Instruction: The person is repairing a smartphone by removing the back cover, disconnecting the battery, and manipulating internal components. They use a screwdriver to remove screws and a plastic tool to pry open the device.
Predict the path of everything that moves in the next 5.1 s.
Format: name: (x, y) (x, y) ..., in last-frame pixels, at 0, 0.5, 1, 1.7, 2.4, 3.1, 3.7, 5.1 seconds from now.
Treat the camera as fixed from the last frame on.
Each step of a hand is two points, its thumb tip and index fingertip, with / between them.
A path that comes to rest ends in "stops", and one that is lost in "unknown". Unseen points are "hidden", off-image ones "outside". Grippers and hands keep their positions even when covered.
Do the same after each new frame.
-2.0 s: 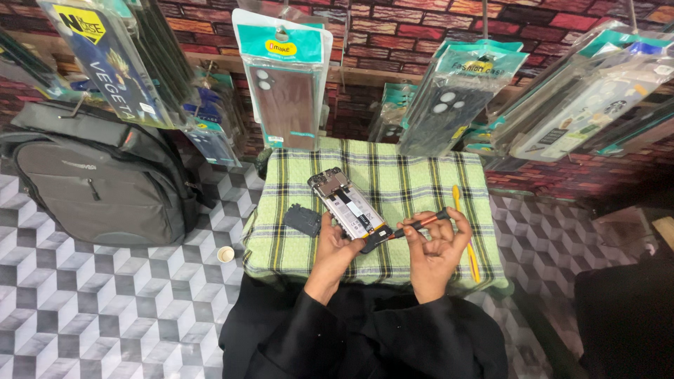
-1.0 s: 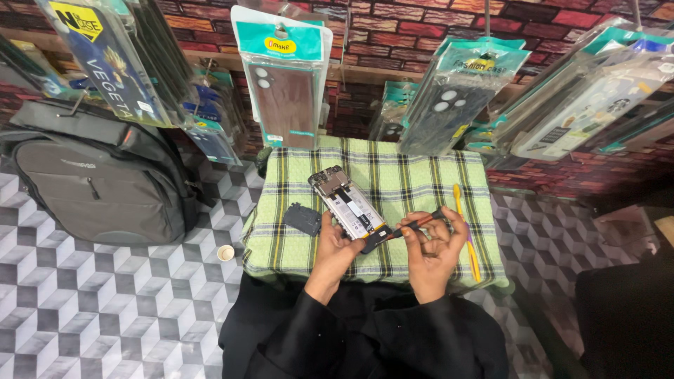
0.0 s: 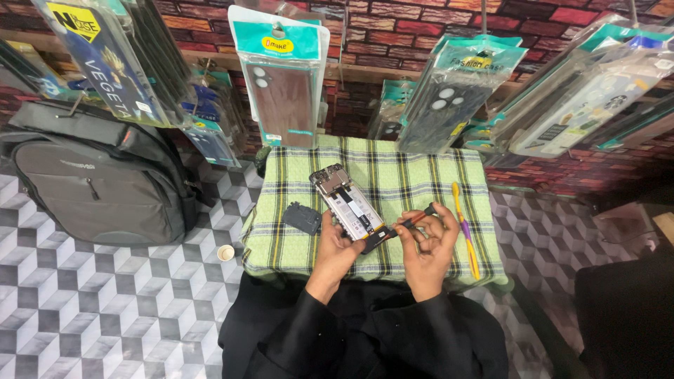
opened smartphone: (351, 206) (348, 208) (346, 212) (344, 212) (348, 214) (340, 227) (280, 218) (368, 250)
black and orange screwdriver: (411, 221) (391, 226) (398, 231) (387, 226) (396, 228) hidden hidden (422, 220)
black plastic motherboard cover: (301, 218) (301, 218) (301, 218) (301, 218) (301, 218) (301, 218) hidden (388, 217)
left hand: (361, 242)/(338, 204) (362, 246)/(343, 207) (360, 248)/(342, 211) (357, 247)/(338, 211) (360, 247)/(343, 212) (332, 228)/(338, 213) (246, 215)/(268, 204) (353, 232)/(364, 232)
right hand: (400, 229)/(434, 204) (389, 236)/(408, 205) (381, 236)/(415, 209) (381, 241)/(402, 208) (379, 236)/(416, 207) (354, 251)/(345, 225) (312, 251)/(313, 224) (397, 221)/(402, 205)

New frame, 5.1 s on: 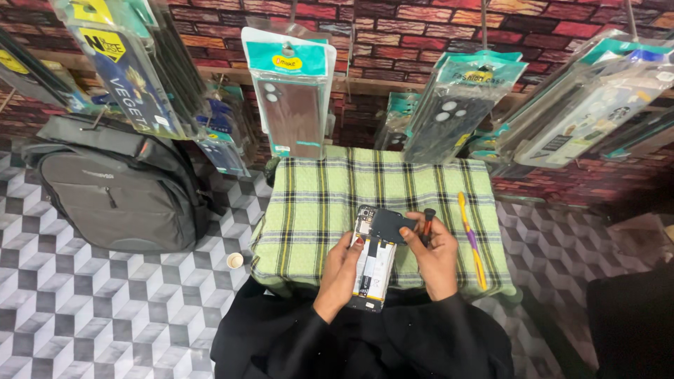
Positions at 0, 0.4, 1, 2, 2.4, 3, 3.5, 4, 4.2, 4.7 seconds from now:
black and orange screwdriver: (427, 230) (428, 230) (422, 230) (422, 234) (425, 231) (449, 237) (434, 240) (422, 241) (423, 239) (418, 236)
black plastic motherboard cover: (393, 226) (394, 228) (392, 228) (390, 233) (392, 231) (434, 208) (425, 229) (395, 230) stops
left hand: (359, 241)/(369, 241) (372, 244)/(380, 246) (372, 241)/(381, 246) (369, 236)/(374, 253) (366, 237)/(375, 245) (362, 237)/(367, 250) (361, 238)/(368, 247) (360, 237)/(366, 248) (362, 236)/(367, 249) (374, 241)/(374, 248)
right hand: (401, 230)/(407, 215) (407, 232)/(411, 218) (406, 230)/(407, 218) (406, 236)/(405, 231) (406, 234)/(409, 219) (441, 227)/(448, 217) (411, 239)/(421, 221) (396, 237)/(404, 226) (391, 237)/(400, 223) (389, 237)/(405, 213)

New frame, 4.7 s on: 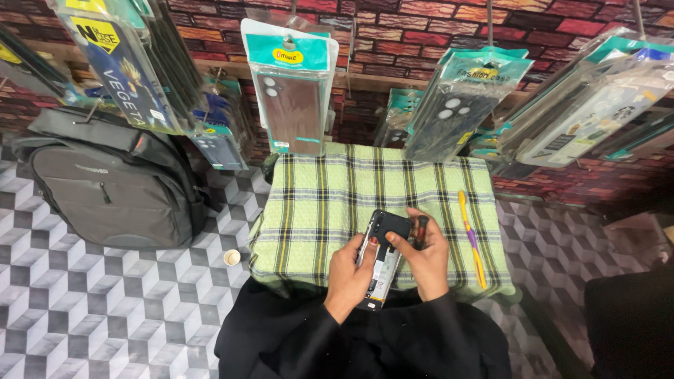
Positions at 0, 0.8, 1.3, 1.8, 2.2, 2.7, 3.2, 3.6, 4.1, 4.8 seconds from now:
opened smartphone: (380, 260) (381, 263) (372, 261) (369, 269) (351, 264) (342, 259) (348, 261) (347, 258) stops
black and orange screwdriver: (419, 235) (414, 242) (406, 238) (403, 241) (434, 226) (407, 235) (413, 229) (418, 196) (412, 188) (407, 185)
black plastic motherboard cover: (392, 227) (392, 235) (375, 235) (375, 236) (349, 225) (332, 222) (339, 223) (340, 222) stops
left hand: (375, 240)/(375, 247) (381, 239)/(370, 253) (367, 235)/(368, 232) (366, 232)/(365, 238) (341, 226)/(344, 228) (331, 228)/(331, 222) (341, 228)/(339, 223) stops
right hand: (390, 236)/(406, 212) (391, 245)/(394, 234) (392, 235)/(388, 239) (387, 240)/(385, 225) (423, 229)/(452, 206) (406, 242)/(419, 222) (409, 232)/(432, 212) (414, 201)/(440, 188) (410, 191)/(431, 178) (404, 189)/(425, 177)

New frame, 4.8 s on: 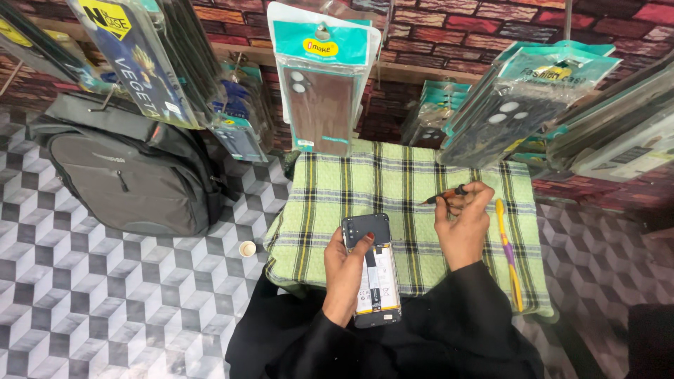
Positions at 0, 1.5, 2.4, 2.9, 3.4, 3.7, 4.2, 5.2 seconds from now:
black and orange screwdriver: (443, 196) (428, 198) (417, 213) (408, 223) (407, 223) (407, 222) (438, 208) (418, 218)
right hand: (439, 200)/(466, 189) (419, 212)/(419, 204) (408, 218)/(404, 213) (400, 235)/(398, 231) (394, 232)/(395, 228) (395, 233)/(395, 228) (433, 214)/(467, 186) (411, 226)/(441, 202)

